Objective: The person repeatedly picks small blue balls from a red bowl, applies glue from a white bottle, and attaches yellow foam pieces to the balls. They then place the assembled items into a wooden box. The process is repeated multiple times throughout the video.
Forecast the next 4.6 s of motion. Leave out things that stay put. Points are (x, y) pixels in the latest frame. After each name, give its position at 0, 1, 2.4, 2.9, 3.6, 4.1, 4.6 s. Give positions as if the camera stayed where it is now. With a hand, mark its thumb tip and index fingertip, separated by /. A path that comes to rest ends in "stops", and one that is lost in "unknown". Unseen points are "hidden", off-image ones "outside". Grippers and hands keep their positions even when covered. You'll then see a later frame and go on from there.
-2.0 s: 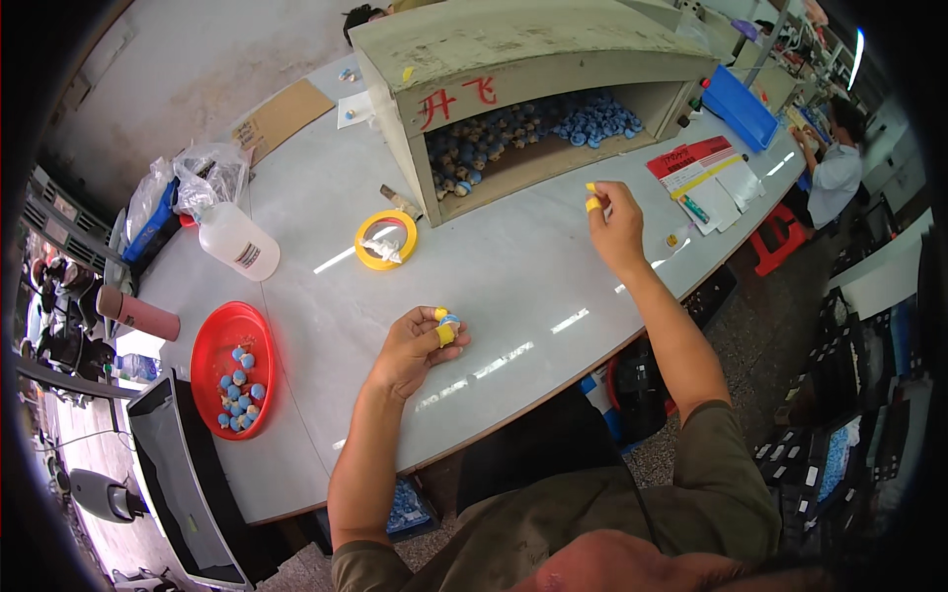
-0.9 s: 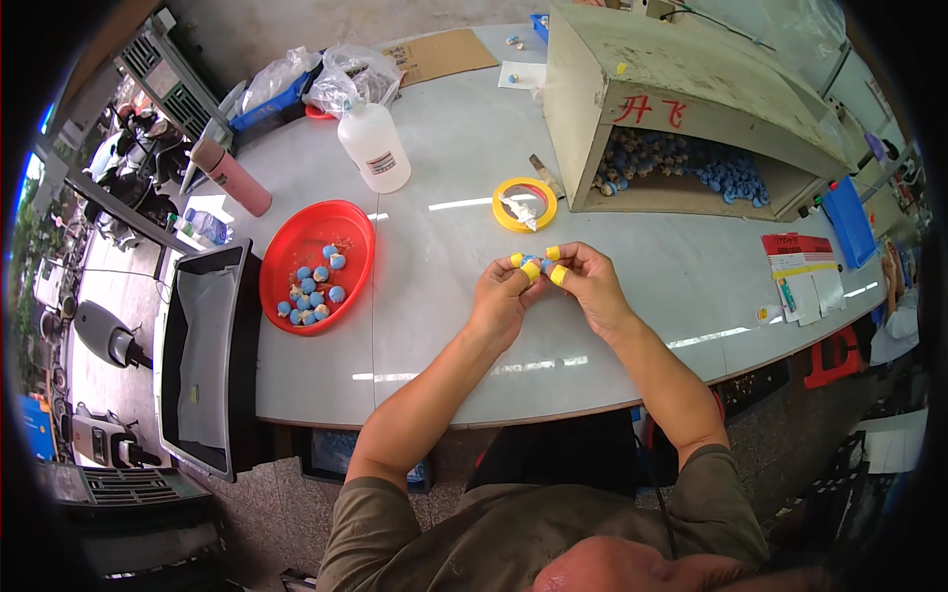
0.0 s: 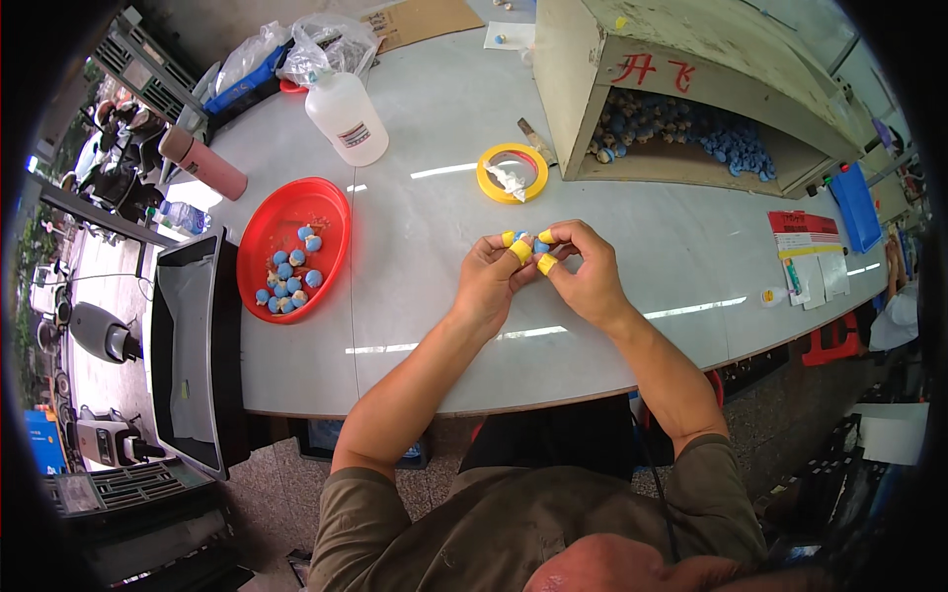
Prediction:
left hand: (521, 239)/(517, 238) (526, 241)/(531, 237) (530, 238)/(539, 249) (532, 252)/(537, 256) (540, 256)/(546, 260) stops
right hand: (544, 259)/(550, 237) (551, 253)/(553, 235) (547, 249)/(549, 251) (545, 244)/(558, 266) (556, 253)/(562, 270) stops

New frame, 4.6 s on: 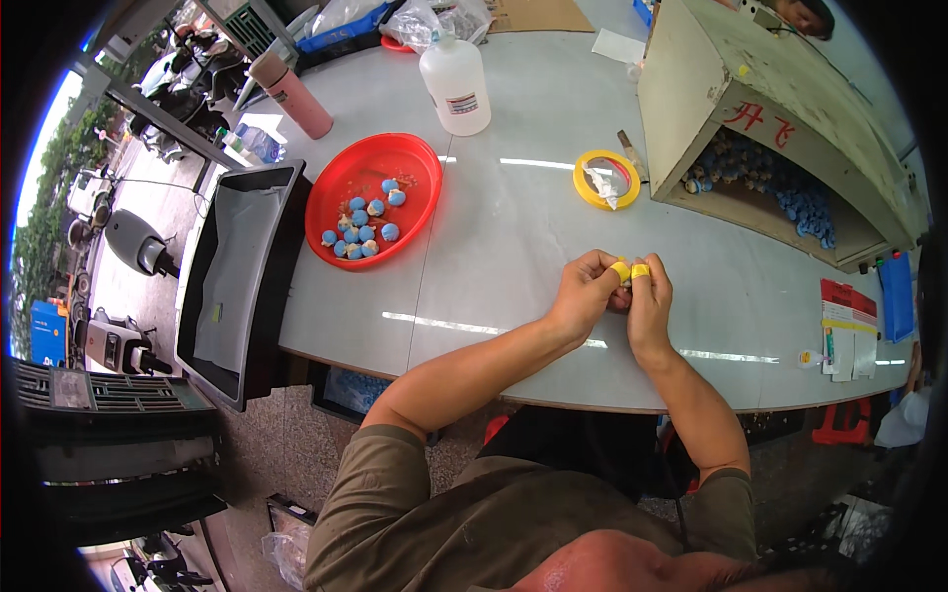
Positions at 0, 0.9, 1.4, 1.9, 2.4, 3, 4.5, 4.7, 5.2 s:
left hand: (622, 263)/(623, 269) (610, 248)/(609, 241) (605, 261)/(606, 252) (599, 262)/(600, 251) (600, 262)/(601, 250) (603, 260)/(603, 252) (606, 264)/(609, 258) (605, 260)/(607, 254) (604, 243)/(606, 243)
right hand: (637, 263)/(637, 284) (631, 256)/(624, 248) (624, 264)/(620, 255) (622, 266)/(620, 258) (625, 264)/(621, 250) (622, 264)/(617, 253) (623, 270)/(619, 263) stops

